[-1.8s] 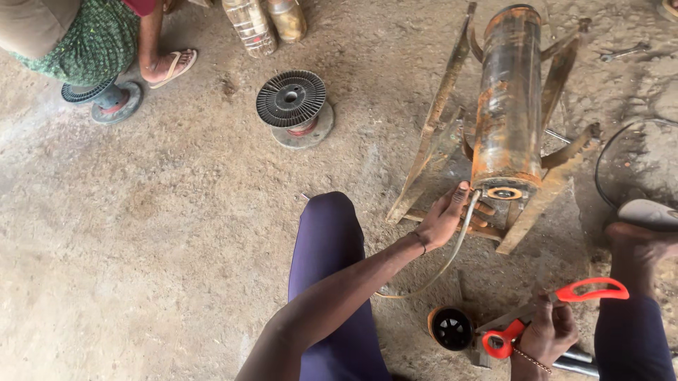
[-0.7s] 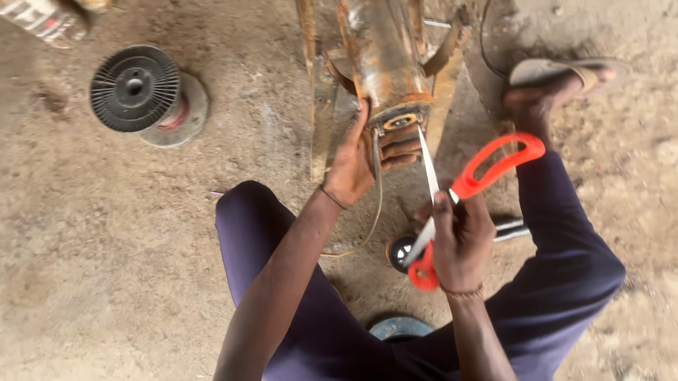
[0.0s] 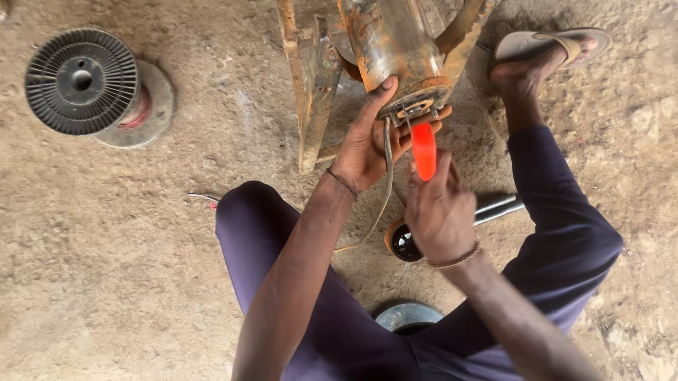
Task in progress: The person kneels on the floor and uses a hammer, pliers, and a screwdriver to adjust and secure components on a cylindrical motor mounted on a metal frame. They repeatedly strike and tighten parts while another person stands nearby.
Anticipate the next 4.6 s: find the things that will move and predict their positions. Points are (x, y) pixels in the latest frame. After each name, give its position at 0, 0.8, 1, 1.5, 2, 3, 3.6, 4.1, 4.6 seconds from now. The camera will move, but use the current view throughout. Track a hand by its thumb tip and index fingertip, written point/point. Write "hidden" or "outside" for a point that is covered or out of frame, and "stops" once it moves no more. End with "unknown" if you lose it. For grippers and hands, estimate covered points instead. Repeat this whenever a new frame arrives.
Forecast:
red-handled scissors: (423, 161) (443, 150) (410, 164) (455, 101) (474, 98) (465, 103) (462, 102) (460, 103) (457, 97)
left hand: (387, 86)/(422, 87) (387, 91)/(414, 87) (388, 96)/(423, 95) (396, 80)/(420, 70) (396, 72)/(417, 66) (395, 75)/(419, 60) (396, 72)/(421, 61) stops
right hand: (421, 171)/(437, 153) (441, 154)/(450, 131) (411, 182)/(425, 158) (462, 109)/(449, 86) (452, 117)/(438, 94) (448, 118)/(437, 94) (449, 120)/(437, 101) (449, 118)/(430, 93) (451, 96)/(450, 75)

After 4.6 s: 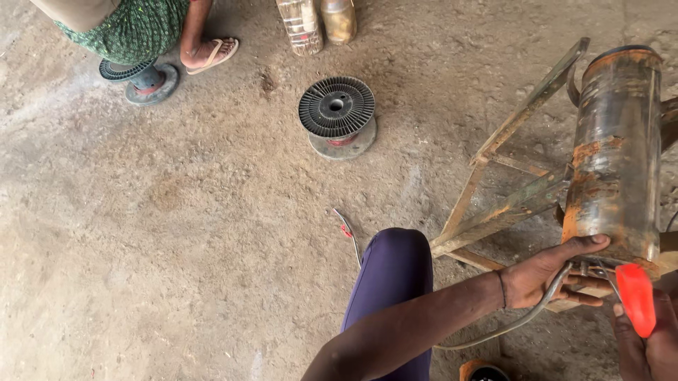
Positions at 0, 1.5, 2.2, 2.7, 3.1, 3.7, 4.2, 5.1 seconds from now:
red-handled scissors: (635, 302) outside outside outside outside (634, 309) (644, 246) (648, 299)
left hand: (592, 242)/(610, 248) (573, 242)/(588, 260) (566, 246)/(589, 285) (561, 246)/(565, 272) (558, 245)/(584, 282) (558, 248)/(570, 269) (559, 255)/(579, 276) (551, 254)/(560, 247)
right hand: (628, 297)/(637, 277) (582, 312)/(581, 297) (539, 324)/(571, 310) (543, 334)/(588, 302) (585, 302)/(600, 282) (537, 300)/(553, 302) (564, 318)/(587, 298) (582, 324)/(594, 286)

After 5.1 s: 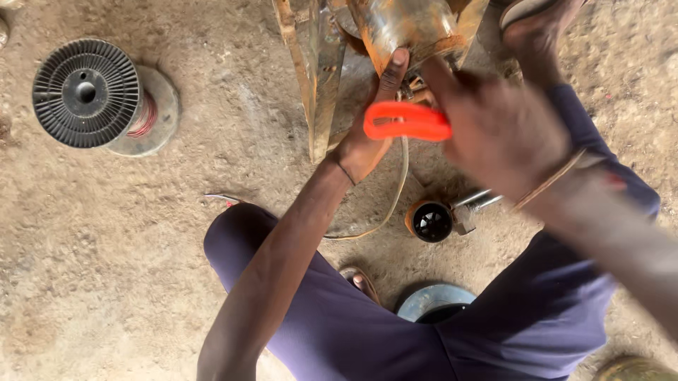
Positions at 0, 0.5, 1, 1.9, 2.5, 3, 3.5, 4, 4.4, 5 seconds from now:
red-handled scissors: (415, 122) (439, 142) (472, 195) (469, 176) stops
metal Allen key: (417, 178) (417, 178) (417, 178) (410, 176) (460, 132) (469, 136) (474, 99) (464, 78) (456, 76) (452, 69)
left hand: (387, 73)/(398, 55) (376, 77)/(387, 67) (367, 92)/(393, 92) (381, 91)/(374, 93) (376, 71)/(377, 60) (387, 70)/(387, 49) (384, 76)/(385, 55) (384, 74)/(380, 53) (384, 72)/(380, 52) (387, 68)/(380, 52)
right hand: (451, 116)/(439, 73) (445, 80)/(422, 62) (452, 154)/(462, 141) (400, 190)/(409, 179) (456, 150)/(456, 139) (465, 138)/(458, 134) (464, 104)/(460, 93) (456, 86)/(455, 85) (444, 90)/(448, 81) (442, 74)/(450, 70)

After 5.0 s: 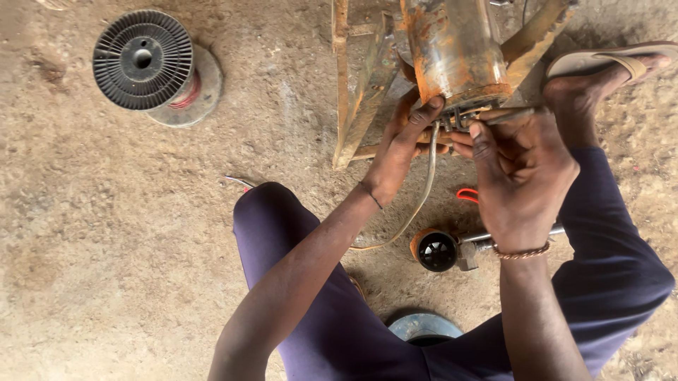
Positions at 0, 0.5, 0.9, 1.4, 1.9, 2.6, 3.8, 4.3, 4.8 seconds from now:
dark grey metal pipe: (527, 232) (527, 232) (527, 232) (489, 230) (487, 204) hidden hidden hidden hidden
left hand: (434, 102)/(427, 84) (427, 111)/(431, 91) (417, 112)/(437, 104) (445, 73)/(476, 79) (453, 69)/(488, 80) (451, 68)/(488, 83) (447, 71)/(485, 82) (448, 77)/(482, 84) (442, 76)/(483, 80)
right hand: (485, 120)/(493, 117) (483, 130)/(489, 120) (546, 169)/(543, 160) (511, 146)/(507, 143) (549, 87)/(542, 89) (567, 42)/(553, 54) (575, 47)/(546, 74) (626, 125)/(573, 145) unknown

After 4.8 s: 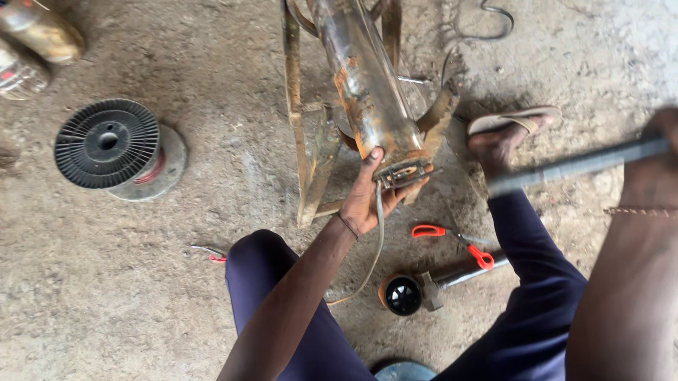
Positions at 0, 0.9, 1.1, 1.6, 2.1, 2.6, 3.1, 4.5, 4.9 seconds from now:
rusty cylindrical motor: (366, 85) (366, 85) (366, 85) (366, 85) (364, 70) (371, 80) (360, 74) (364, 72) (366, 70)
metal Allen key: (415, 178) (401, 175) (396, 180) (401, 173) (442, 170) (409, 187) (403, 189) hidden hidden
dark grey metal pipe: hidden (522, 76) (526, 81) (447, 105) (460, 159) (504, 145) (509, 143) (437, 151) (357, 200)
left hand: (375, 148)/(410, 147) (382, 144)/(402, 155) (384, 144)/(399, 156) (390, 135)/(402, 149) (427, 130)/(407, 145) (363, 200)/(377, 154) (378, 173)/(426, 149) (378, 172)/(441, 137) (374, 172)/(441, 142)

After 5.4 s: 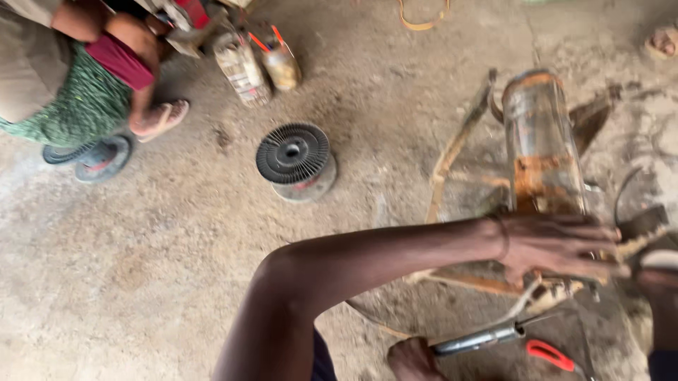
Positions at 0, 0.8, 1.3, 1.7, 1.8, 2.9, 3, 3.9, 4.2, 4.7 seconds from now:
rusty cylindrical motor: (545, 175) (558, 187) stops
metal Allen key: (540, 317) hidden hidden hidden hidden (540, 309) (564, 305) (564, 305) (568, 311) (573, 328)
dark grey metal pipe: (466, 343) outside outside outside outside outside stops
left hand: (511, 293)/(632, 271) (483, 325)/(492, 300) (479, 330)/(503, 309) (482, 334)/(501, 310) (481, 335)/(497, 311) (541, 338)/(543, 344) (572, 329)/(579, 337) (559, 303)/(594, 317) (563, 303)/(596, 318) (561, 300)/(592, 310)
right hand: (617, 255)/(642, 250) outside/(504, 367) outside (663, 351)/outside outside (608, 350)/(627, 334) (621, 366)/(643, 359) (570, 337)/(555, 345) (565, 334)/(548, 327) (596, 341)/(579, 338)

